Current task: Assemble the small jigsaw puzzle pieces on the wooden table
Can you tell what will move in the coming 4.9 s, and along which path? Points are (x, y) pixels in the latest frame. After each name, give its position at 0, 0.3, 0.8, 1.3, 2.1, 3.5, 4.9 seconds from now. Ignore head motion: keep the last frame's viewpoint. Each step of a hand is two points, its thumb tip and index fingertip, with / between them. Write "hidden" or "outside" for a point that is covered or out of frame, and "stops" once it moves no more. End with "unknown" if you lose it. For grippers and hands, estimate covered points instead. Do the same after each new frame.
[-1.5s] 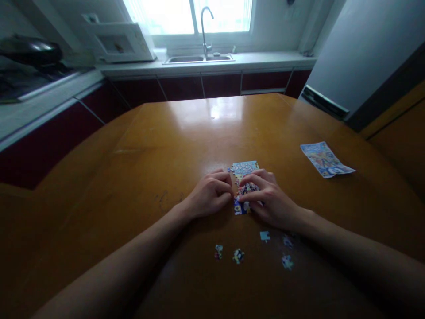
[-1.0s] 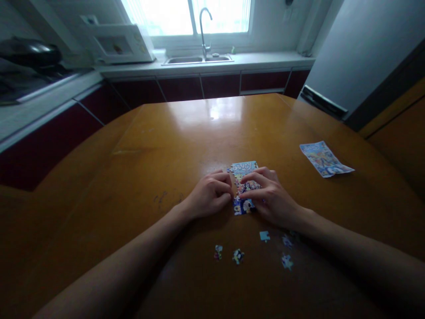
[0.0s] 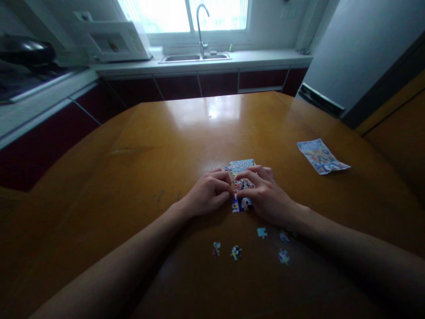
purple and blue puzzle piece: (284, 237) (284, 237) (284, 237) (284, 237) (248, 192) (233, 191) (233, 192)
left hand: (229, 192)/(235, 202) (224, 186)/(226, 198) (224, 184)/(231, 194) (222, 183)/(230, 191) (222, 183)/(230, 192) (226, 187)/(232, 197) (225, 184)/(229, 195)
right hand: (247, 195)/(237, 200) (248, 193)/(238, 198) (258, 184)/(245, 187) (298, 239)/(291, 239) (248, 196)/(249, 197) (246, 192)/(233, 195) (246, 189)/(235, 190)

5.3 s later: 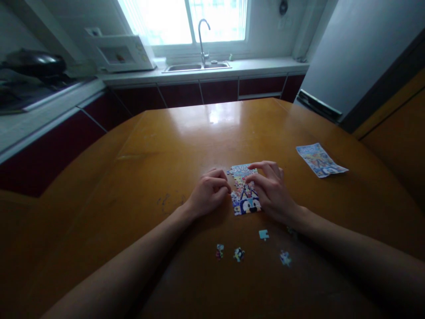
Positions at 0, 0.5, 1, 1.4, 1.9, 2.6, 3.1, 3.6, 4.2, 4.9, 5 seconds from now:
left hand: (226, 187)/(230, 196) (227, 188)/(231, 198) (226, 187)/(231, 196) (228, 188)/(234, 197) (227, 189)/(234, 197) (218, 178)/(227, 185) stops
right hand: (254, 183)/(246, 185) (252, 186)/(243, 186) (249, 193)/(237, 194) (253, 189)/(242, 192) (250, 193)/(237, 195) (233, 226)/(235, 224) (220, 291)/(225, 270) (249, 201)/(240, 198) (264, 175)/(257, 174) (268, 172)/(261, 173) (268, 172)/(261, 173)

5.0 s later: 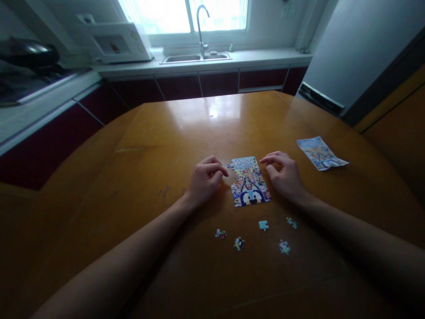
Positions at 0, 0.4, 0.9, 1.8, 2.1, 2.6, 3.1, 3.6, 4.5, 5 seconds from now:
red and teal puzzle piece: (220, 234) (220, 234) (220, 234) (220, 234) (220, 234) (220, 234) (219, 234) (234, 182) stops
left hand: (219, 172)/(228, 178) (219, 172)/(228, 178) (219, 172)/(227, 178) (219, 173)/(228, 179) (219, 172)/(228, 178) (219, 171)/(228, 177) (219, 172)/(228, 178) (220, 174)/(228, 180) (225, 179)/(232, 186) (226, 180)/(233, 187)
right hand: (268, 164)/(261, 165) (269, 165)/(261, 165) (268, 165)/(261, 166) (268, 165)/(261, 166) (268, 165)/(261, 166) (258, 173)/(252, 167) (223, 237)/(227, 237) (238, 183)/(240, 184) (242, 183)/(235, 188) (242, 185)/(235, 188)

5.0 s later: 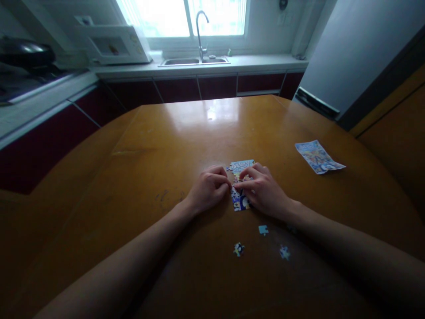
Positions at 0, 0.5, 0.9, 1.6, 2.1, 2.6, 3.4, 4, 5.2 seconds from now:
black and white patterned puzzle piece: (238, 249) (238, 249) (238, 249) (238, 249) (238, 249) (240, 248) (231, 182) stops
left hand: (225, 184)/(232, 191) (225, 183)/(233, 190) (226, 183)/(233, 190) (223, 180)/(232, 185) (222, 180)/(232, 185) (222, 180)/(232, 185) (219, 176)/(227, 181) (225, 181)/(233, 185) (222, 178)/(229, 184)
right hand: (242, 189)/(235, 193) (244, 184)/(236, 190) (246, 181)/(236, 185) (282, 228)/(275, 231) (239, 255)/(245, 252) (245, 250)/(249, 254) (235, 183)/(236, 183) (244, 183)/(230, 183) (245, 181)/(235, 182)

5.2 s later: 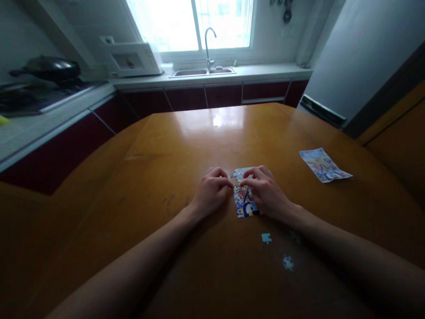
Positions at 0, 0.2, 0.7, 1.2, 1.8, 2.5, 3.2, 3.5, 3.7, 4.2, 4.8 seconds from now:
greenish patterned puzzle piece: (294, 236) (294, 236) (294, 236) (294, 236) (294, 236) (294, 236) (293, 238) (290, 230) (275, 207) (236, 182) (236, 184)
left hand: (226, 184)/(234, 190) (228, 185)/(235, 191) (227, 184)/(234, 189) (229, 185)/(236, 191) (227, 184)/(237, 186) (226, 182)/(234, 186) (227, 183)/(234, 186) (227, 182)/(234, 186) (226, 181)/(233, 185) (223, 180)/(233, 180) (227, 182)/(236, 185)
right hand: (249, 187)/(239, 189) (245, 190)/(238, 195) (257, 181)/(246, 183) (247, 189)/(237, 191) (262, 172)/(248, 170) (302, 226)/(293, 224) (300, 235)/(292, 238) (298, 232)/(296, 234) (279, 209)/(277, 211) (238, 183)/(239, 184) (245, 181)/(237, 186)

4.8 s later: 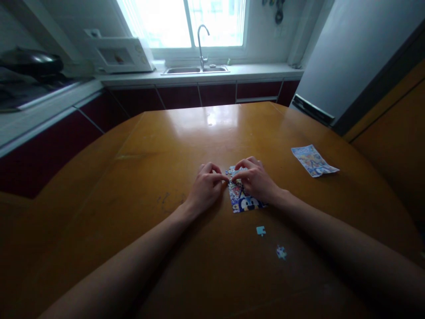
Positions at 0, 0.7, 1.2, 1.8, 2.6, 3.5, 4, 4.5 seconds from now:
blue and lilac patterned puzzle piece: (281, 253) (281, 253) (281, 253) (280, 252) (232, 173) stops
left hand: (222, 178)/(230, 181) (222, 182)/(231, 182) (221, 181)/(230, 175) (221, 179)/(229, 177) (221, 176)/(224, 174) (223, 178)/(228, 178) (224, 178)/(229, 178) (221, 177)/(225, 175)
right hand: (240, 178)/(232, 183) (250, 171)/(236, 172) (272, 152)/(259, 154) (289, 256)/(284, 255) (235, 177)/(235, 176) (240, 174)/(230, 177) (241, 172)/(232, 174) (244, 178)/(238, 179)

